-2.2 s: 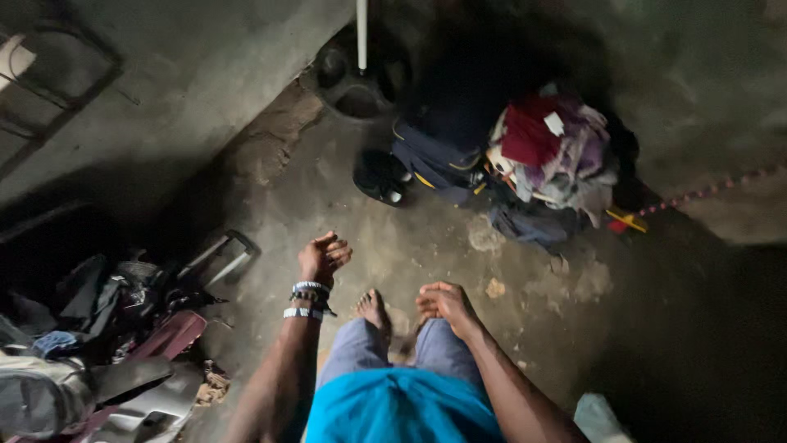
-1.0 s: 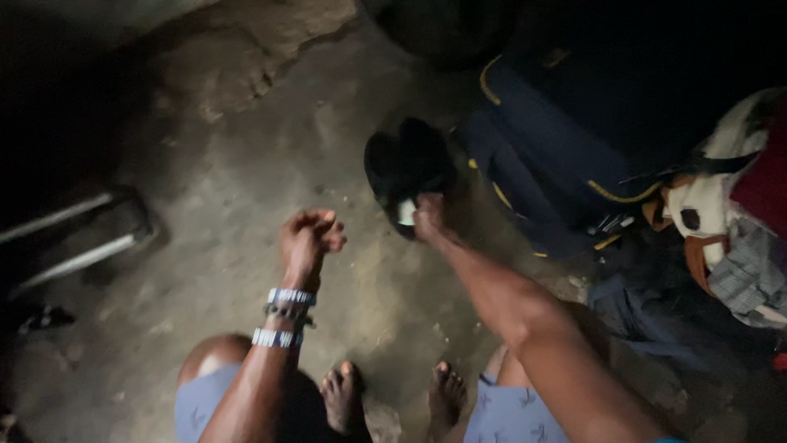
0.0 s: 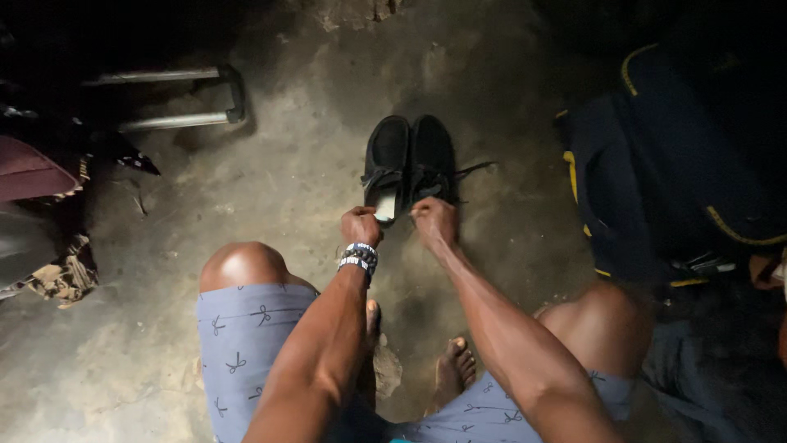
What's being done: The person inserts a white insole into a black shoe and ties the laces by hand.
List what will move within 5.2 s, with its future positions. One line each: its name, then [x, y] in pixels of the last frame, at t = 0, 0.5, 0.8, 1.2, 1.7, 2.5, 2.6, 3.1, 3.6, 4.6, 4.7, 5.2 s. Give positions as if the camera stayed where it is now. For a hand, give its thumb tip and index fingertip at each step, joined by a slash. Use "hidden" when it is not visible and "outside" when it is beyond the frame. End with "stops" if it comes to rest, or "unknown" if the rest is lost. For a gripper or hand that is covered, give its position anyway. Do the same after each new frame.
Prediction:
black lace-up shoe: [386, 166] [387, 168] [387, 168] [377, 170] [386, 166] [381, 175] [379, 175] [310, 208] stops
black lace-up shoe: [432, 166] [397, 178] stops
white insole: [385, 206] [384, 209] [383, 207] [374, 212] [374, 211] [374, 210] [368, 210] [296, 132] [308, 136] [302, 134] [301, 142] [305, 120]
dark sock: hidden hidden hidden hidden [272, 200] [233, 206] stops
left hand: [366, 218]/[373, 212] [374, 211]/[376, 223] [377, 218]/[374, 222] [378, 235]/[371, 212] [354, 231]/[362, 226] [370, 212]/[383, 209] [365, 210]/[381, 207] [312, 122]/[333, 106] [315, 112]/[346, 112] [307, 111]/[340, 115] [299, 111]/[327, 110] [298, 95]/[335, 87]
right hand: [415, 212]/[415, 209] [385, 212]/[386, 211] [387, 213]/[388, 210] [391, 191]/[394, 191] [370, 207]/[366, 206] [387, 216]/[387, 215] [386, 214]/[388, 211] [387, 201]/[389, 196] [367, 205]/[366, 195] [365, 190]/[369, 176] [367, 188]/[370, 180] [378, 178]/[377, 174]

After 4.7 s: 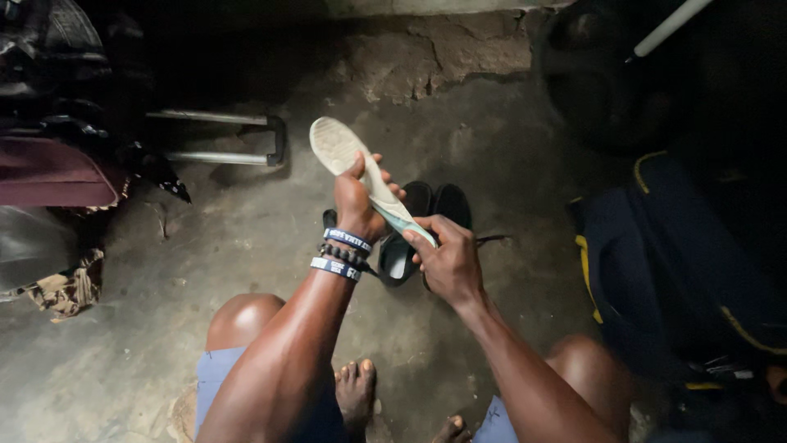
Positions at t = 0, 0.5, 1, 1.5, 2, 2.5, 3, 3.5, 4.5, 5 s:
black lace-up shoe: [403, 235] [403, 235] [403, 235] [403, 235] [403, 235] [409, 230] [394, 242] [385, 239] [376, 246] [377, 243]
white insole: [370, 181] [379, 162] [396, 175] [371, 141] [462, 194] [454, 241] [436, 280] [422, 274] [401, 270] [401, 269]
left hand: [354, 157]/[377, 160] [361, 143]/[390, 143] [393, 154]/[405, 167] [375, 140]/[381, 149] [415, 182]/[422, 186] [399, 231]/[406, 217] [389, 239]/[384, 243] [385, 241]/[383, 245] [381, 255]/[371, 250] [380, 252]/[373, 249]
right hand: [407, 232]/[408, 226] [417, 225]/[414, 222] [416, 230]/[415, 219] [429, 214]/[422, 216] [439, 223]/[467, 194] [456, 265]/[474, 261] [444, 286]/[448, 285] [421, 280]/[424, 262] [407, 282]/[414, 268] [410, 270]/[408, 265]

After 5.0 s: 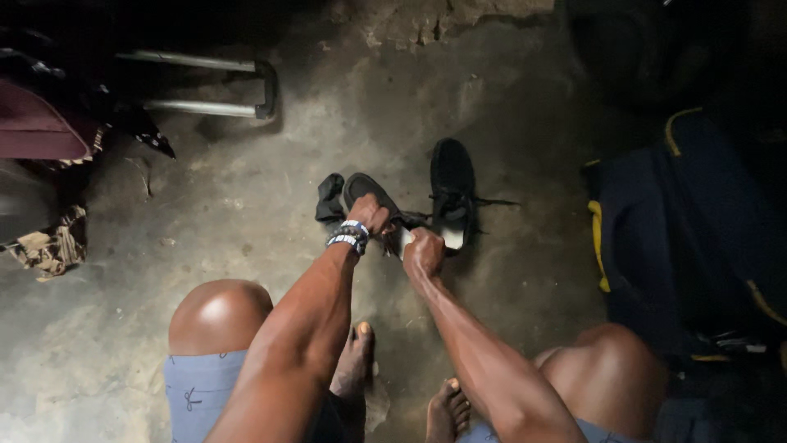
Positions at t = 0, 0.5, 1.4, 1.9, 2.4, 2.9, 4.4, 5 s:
white insole: [407, 239] [411, 238] [426, 241] [428, 240] hidden hidden [417, 253] hidden
dark sock: [330, 198] [330, 198] [330, 198] [330, 198] [330, 198] [330, 198] [436, 221] [397, 227]
left hand: [384, 221]/[377, 218] [390, 220]/[379, 213] [420, 245]/[410, 233] [427, 260]/[420, 254] [417, 253]/[408, 245] [416, 255]/[407, 245] [410, 234]/[392, 197] [391, 238]/[389, 222]
right hand: [416, 240]/[414, 235] [429, 230]/[432, 229] [433, 248]/[432, 261] [431, 250]/[434, 260] [428, 253]/[427, 262] [428, 255]/[430, 261] [433, 234]/[445, 220] [392, 241]/[396, 244]

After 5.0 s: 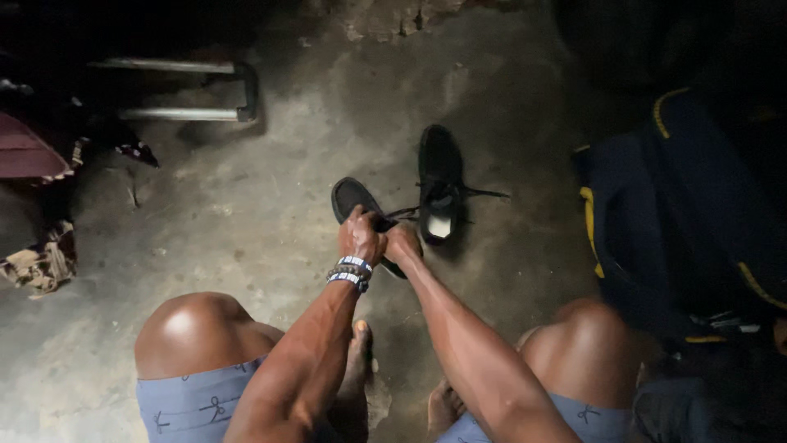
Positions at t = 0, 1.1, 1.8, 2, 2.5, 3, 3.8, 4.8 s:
left hand: [379, 237]/[375, 220] [337, 218]/[332, 209] [346, 193]/[342, 199] [356, 185]/[356, 197] [372, 188]/[359, 188] [382, 208]/[386, 211] [361, 189]/[365, 199] [315, 187]/[328, 187]
right hand: [381, 237]/[386, 241] [381, 222]/[388, 219] [387, 215]/[387, 204] [371, 226]/[376, 211] [377, 235]/[382, 229] [379, 203]/[376, 196] [380, 220]/[379, 218] [401, 199]/[405, 206]

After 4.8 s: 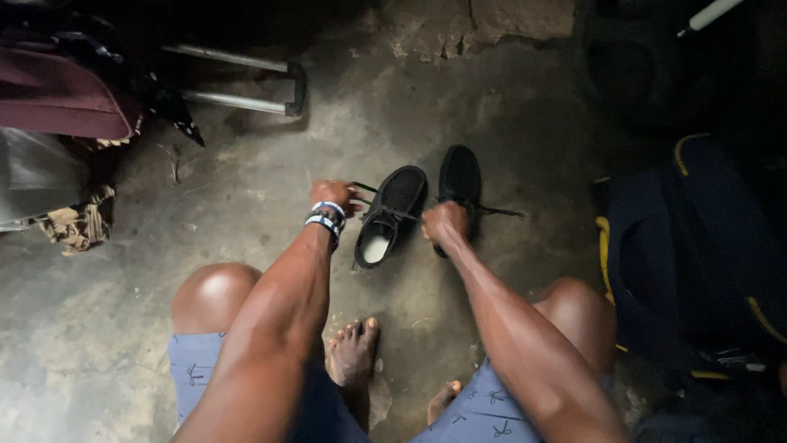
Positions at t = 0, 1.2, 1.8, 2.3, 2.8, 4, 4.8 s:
left hand: [346, 184]/[358, 186] [387, 204]/[392, 202] [384, 206]/[389, 208] [387, 208]/[384, 203] [387, 211]/[387, 205] [388, 217]/[388, 214] [354, 208]/[350, 204]
right hand: [425, 207]/[428, 215] [397, 196]/[397, 190] [390, 206]/[390, 199] [401, 212]/[398, 210] [398, 208]/[399, 206] [394, 209]/[398, 217] [393, 225]/[392, 215]

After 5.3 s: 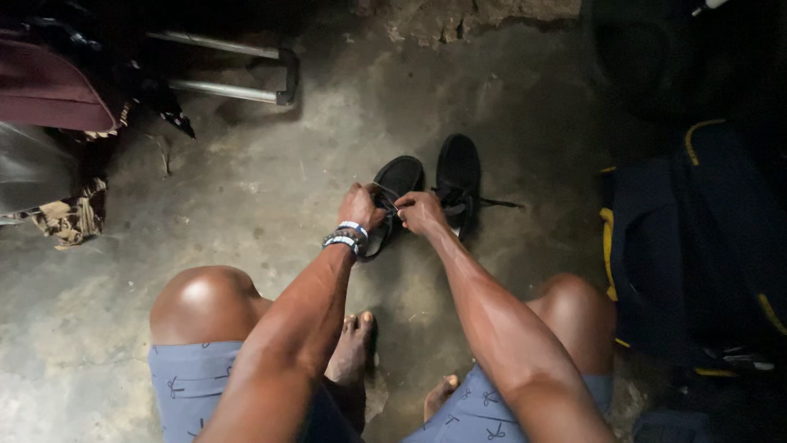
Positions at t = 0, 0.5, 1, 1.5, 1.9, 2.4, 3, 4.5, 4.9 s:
left hand: [378, 209]/[376, 188] [356, 201]/[348, 202] [386, 210]/[386, 202] [383, 208]/[381, 207] [374, 211]/[379, 210] [368, 195]/[374, 200] [324, 191]/[303, 197] [368, 204]/[368, 202] [386, 207]/[386, 201]
right hand: [401, 213]/[398, 206] [396, 203]/[404, 203] [390, 212]/[395, 212] [389, 210]/[398, 204] [389, 218]/[387, 211] [397, 218]/[399, 207] [432, 179]/[435, 176] [409, 207]/[409, 206] [385, 202]/[388, 192]

